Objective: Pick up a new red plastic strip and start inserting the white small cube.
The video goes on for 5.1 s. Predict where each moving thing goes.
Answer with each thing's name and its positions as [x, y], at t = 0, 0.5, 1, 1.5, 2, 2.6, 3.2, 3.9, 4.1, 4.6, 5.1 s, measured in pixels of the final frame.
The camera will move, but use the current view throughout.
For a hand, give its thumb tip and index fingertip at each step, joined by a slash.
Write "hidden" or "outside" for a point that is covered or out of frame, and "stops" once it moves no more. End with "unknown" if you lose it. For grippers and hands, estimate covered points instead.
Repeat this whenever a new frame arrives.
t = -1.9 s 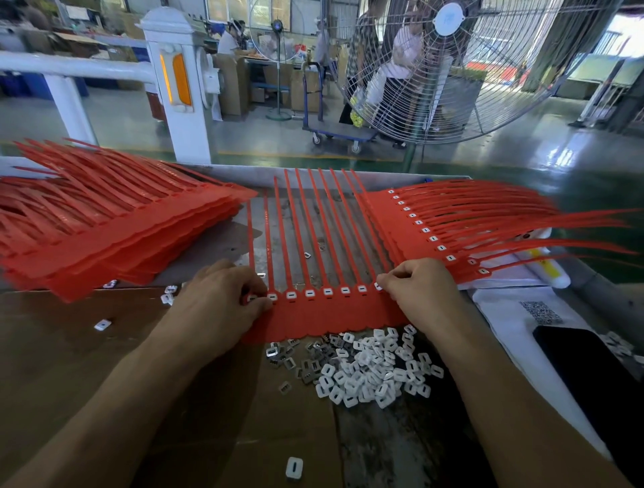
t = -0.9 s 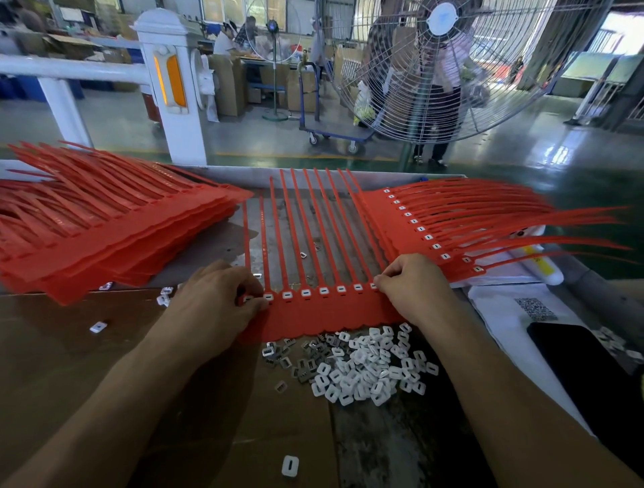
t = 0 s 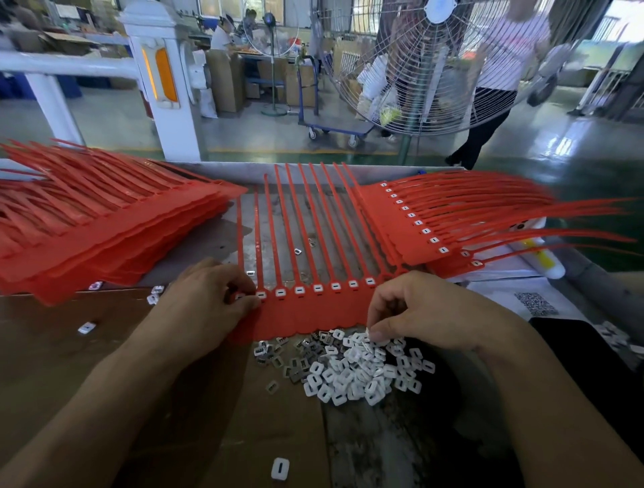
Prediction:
small white slotted cube: hidden [367, 337] [363, 290] [392, 273] [387, 278] stops
right hand: [363, 339]/[365, 328] [363, 338]/[362, 328] [363, 295]/[364, 290] [391, 269]/[384, 261] [387, 275]/[381, 264] [402, 272]/[385, 270] [403, 283]/[388, 285] [404, 278]/[382, 279] [398, 282]/[380, 279] [385, 337]/[380, 326] [384, 337]/[386, 325]

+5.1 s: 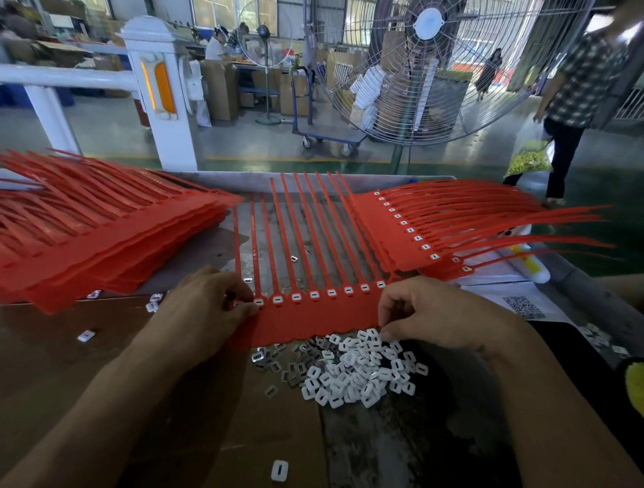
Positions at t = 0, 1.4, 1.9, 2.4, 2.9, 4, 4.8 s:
small white slotted cube: [384, 337] [399, 279] stops
right hand: [377, 337]/[380, 326] [400, 268]/[399, 275] [397, 269]/[398, 276] [399, 271]/[401, 278] [395, 275]/[401, 286] [400, 276]/[406, 290] [400, 276]/[408, 289]

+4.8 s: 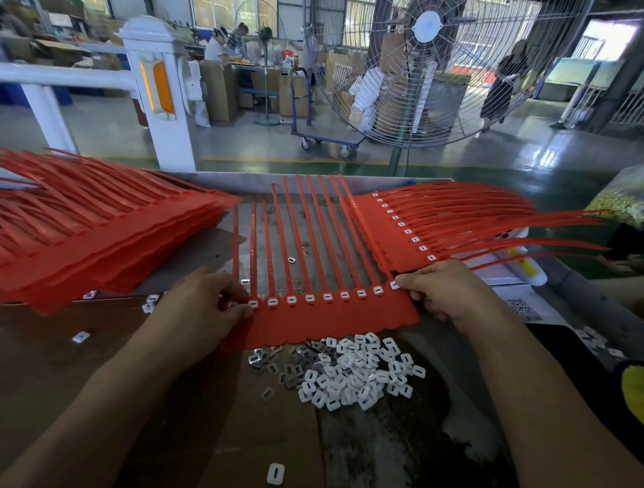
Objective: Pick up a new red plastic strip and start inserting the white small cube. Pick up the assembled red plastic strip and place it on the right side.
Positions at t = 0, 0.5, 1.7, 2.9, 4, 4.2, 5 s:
red plastic seal strip with white inserts: [310, 304] [309, 303] [310, 304] [334, 280] [409, 227] stops
small white slotted cube: [361, 293] [361, 293] [361, 291] [374, 267] [403, 232] [396, 224] [403, 230]
small white slotted cube: [378, 290] [378, 290] [378, 287] [393, 263] [410, 240] [401, 232] [410, 238]
small white slotted cube: [394, 285] [394, 286] hidden [412, 258] [416, 249] stops
left hand: [252, 304]/[249, 296] [252, 304]/[247, 296] [251, 305]/[247, 297] [261, 280]/[269, 266] [233, 256]/[238, 239] [192, 230]/[180, 215] [153, 229]/[167, 222]
right hand: [397, 278]/[406, 291] [391, 277]/[398, 293] [387, 273]/[383, 281] [410, 258]/[405, 244] [427, 242]/[426, 253] [405, 236]/[400, 251] [376, 254]/[377, 268]

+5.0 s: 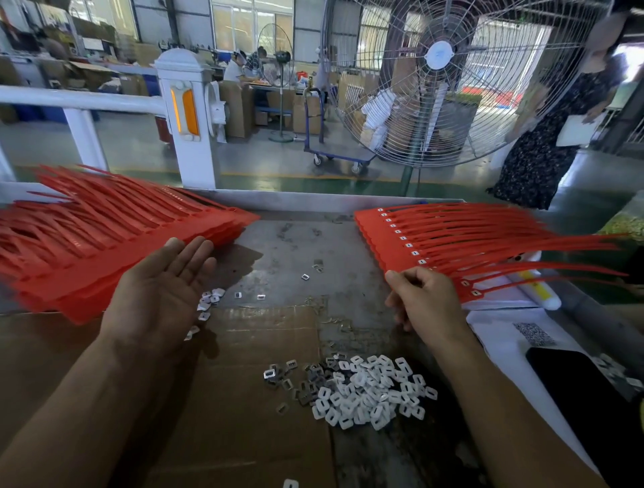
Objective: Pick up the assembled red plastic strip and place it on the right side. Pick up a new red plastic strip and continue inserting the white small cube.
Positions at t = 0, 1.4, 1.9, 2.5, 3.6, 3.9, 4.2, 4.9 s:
red plastic seal strip: [123, 241] [123, 241] [123, 241] [138, 238] [313, 286] [321, 304] [318, 312] [324, 318]
left hand: [180, 245]/[192, 238] [189, 240]/[196, 224] [209, 246]/[173, 241] [201, 237]/[167, 229] [332, 342]/[320, 278] [295, 329]/[283, 279] [284, 326]/[271, 276] [274, 333]/[267, 300]
right hand: [389, 274]/[389, 287] [378, 281]/[377, 292] [373, 285]/[373, 298] [371, 285]/[372, 296] [383, 278]/[377, 261] [392, 282]/[388, 266] [399, 291]/[393, 279] [386, 303]/[388, 294]

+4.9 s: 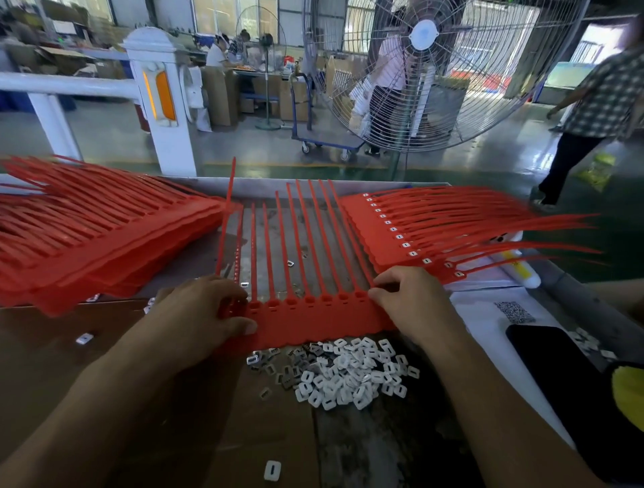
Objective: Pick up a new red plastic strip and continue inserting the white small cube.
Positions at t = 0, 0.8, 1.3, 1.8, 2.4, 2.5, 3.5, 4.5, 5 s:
small metal clip: hidden [292, 358] [300, 307] [298, 298] [292, 296] [287, 293] [222, 305] hidden hidden
left hand: [256, 319]/[249, 287] [264, 322]/[256, 288] [266, 309]/[264, 284] [297, 309]/[300, 301] [293, 303]/[293, 291] [283, 296]/[282, 288] [216, 311]/[223, 307] [224, 304]/[225, 299] [224, 302]/[226, 298]
right hand: [370, 286]/[372, 278] [290, 362]/[290, 352] [300, 310]/[300, 310] [302, 298]/[292, 283] [298, 288]/[293, 300] [298, 286]/[291, 296] [301, 298]/[302, 302] [246, 348]/[243, 342] [243, 359]/[247, 353]

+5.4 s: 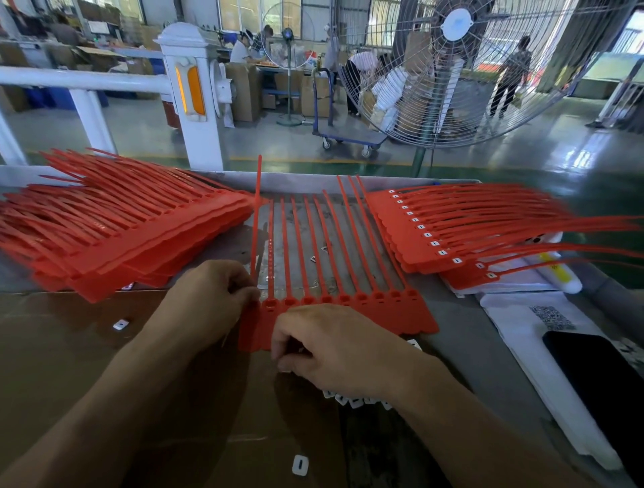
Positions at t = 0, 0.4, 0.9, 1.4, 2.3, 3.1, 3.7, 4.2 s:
small metal clip: [277, 363] [296, 320] [307, 291] [300, 288] [270, 288] [272, 299] hidden hidden
left hand: [257, 288]/[256, 290] [278, 286]/[279, 287] [303, 299]/[310, 289] [301, 297]/[302, 285] [267, 290]/[271, 285] [267, 300]/[273, 298] [248, 299]/[286, 301] [251, 300]/[284, 302]
right hand: [276, 359]/[275, 354] [298, 318]/[289, 315] [308, 292]/[305, 277] [310, 299]/[305, 289] [316, 294]/[306, 286] [316, 295]/[306, 288] stops

